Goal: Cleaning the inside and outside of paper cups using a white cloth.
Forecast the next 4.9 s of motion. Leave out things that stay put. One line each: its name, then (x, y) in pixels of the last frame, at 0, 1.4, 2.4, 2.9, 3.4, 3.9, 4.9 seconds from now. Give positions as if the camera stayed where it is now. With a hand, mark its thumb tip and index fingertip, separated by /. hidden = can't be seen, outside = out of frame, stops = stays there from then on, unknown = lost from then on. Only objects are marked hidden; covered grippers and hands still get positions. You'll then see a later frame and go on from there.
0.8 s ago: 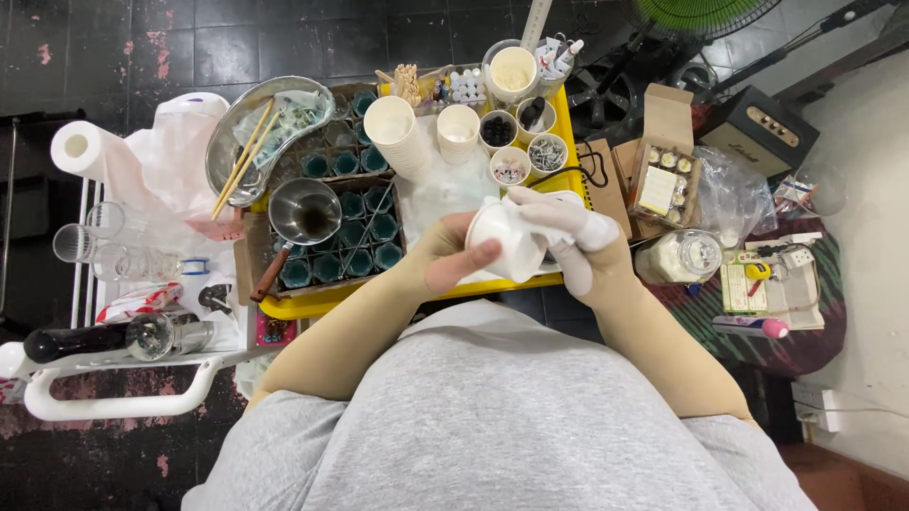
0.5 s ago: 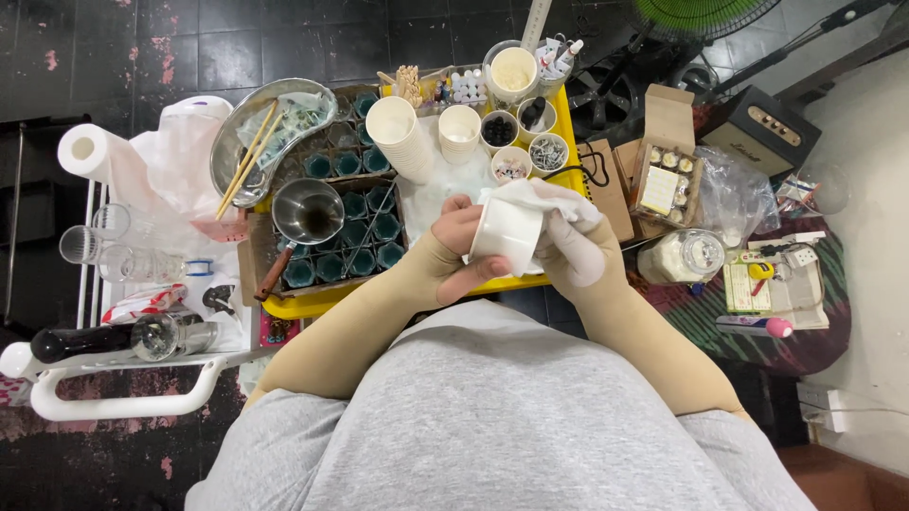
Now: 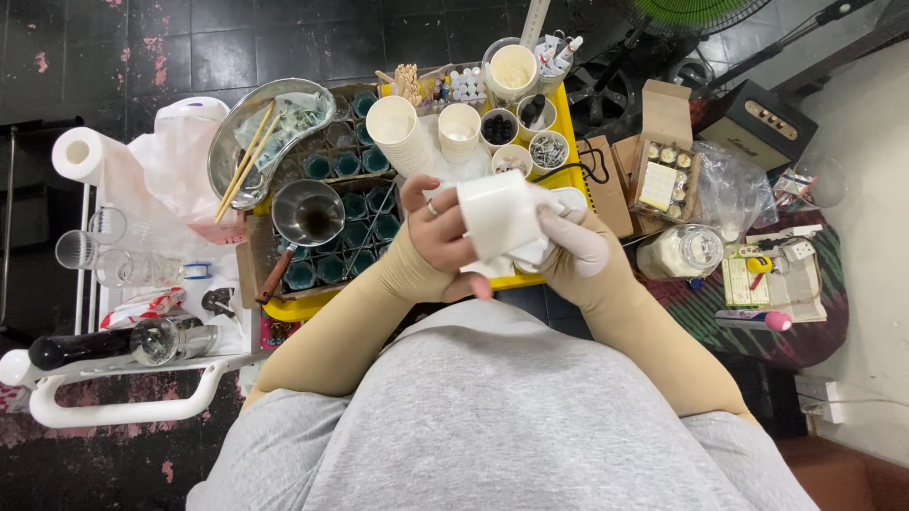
white paper cup: (497, 214) (464, 232) (459, 234) (445, 223) (470, 224) (458, 238) (450, 211)
white cloth: (534, 244) (485, 230) (500, 231) (490, 238) (515, 247) (500, 234) (487, 214)
left hand: (502, 287)/(496, 241) (482, 272)/(462, 164) (474, 269)/(455, 212) (458, 236)/(444, 166) (488, 289)/(460, 211) (475, 269)/(462, 223) (473, 249)/(457, 242)
right hand: (547, 212)/(516, 193) (510, 249)/(474, 234) (487, 255)/(465, 240) (487, 251)/(449, 252) (507, 244)/(482, 226) (498, 255)/(471, 238) (520, 271)/(491, 236)

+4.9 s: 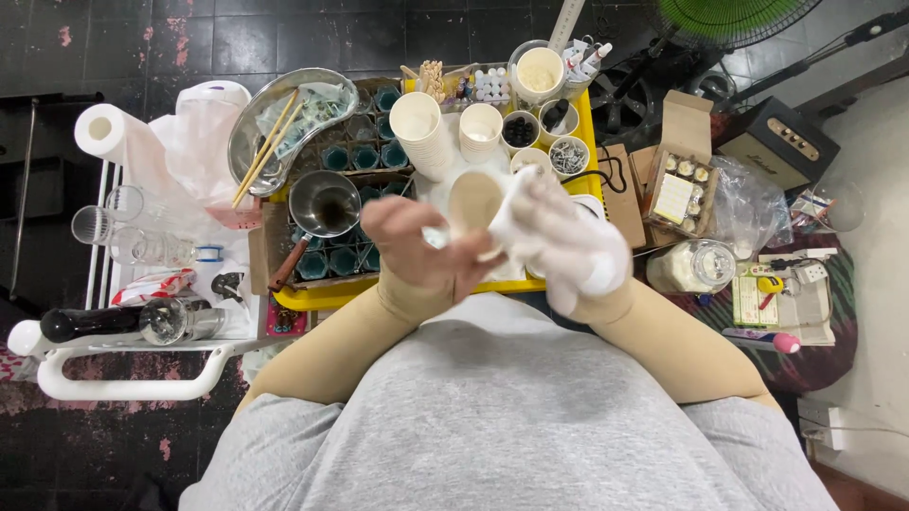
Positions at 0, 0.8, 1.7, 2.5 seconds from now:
white paper cup: (477, 207) (390, 105) (416, 122) (416, 122)
white cloth: (516, 213) (583, 237) (616, 265) (627, 205)
white paper cup: (480, 126) (480, 126) (476, 132) (533, 158)
left hand: (498, 247)/(483, 239) (419, 130)/(408, 134) (476, 163)/(487, 134) (498, 148)/(504, 144)
right hand: (546, 272)/(518, 235) (609, 265)/(591, 253) (631, 279)/(621, 263) (651, 220)/(639, 200)

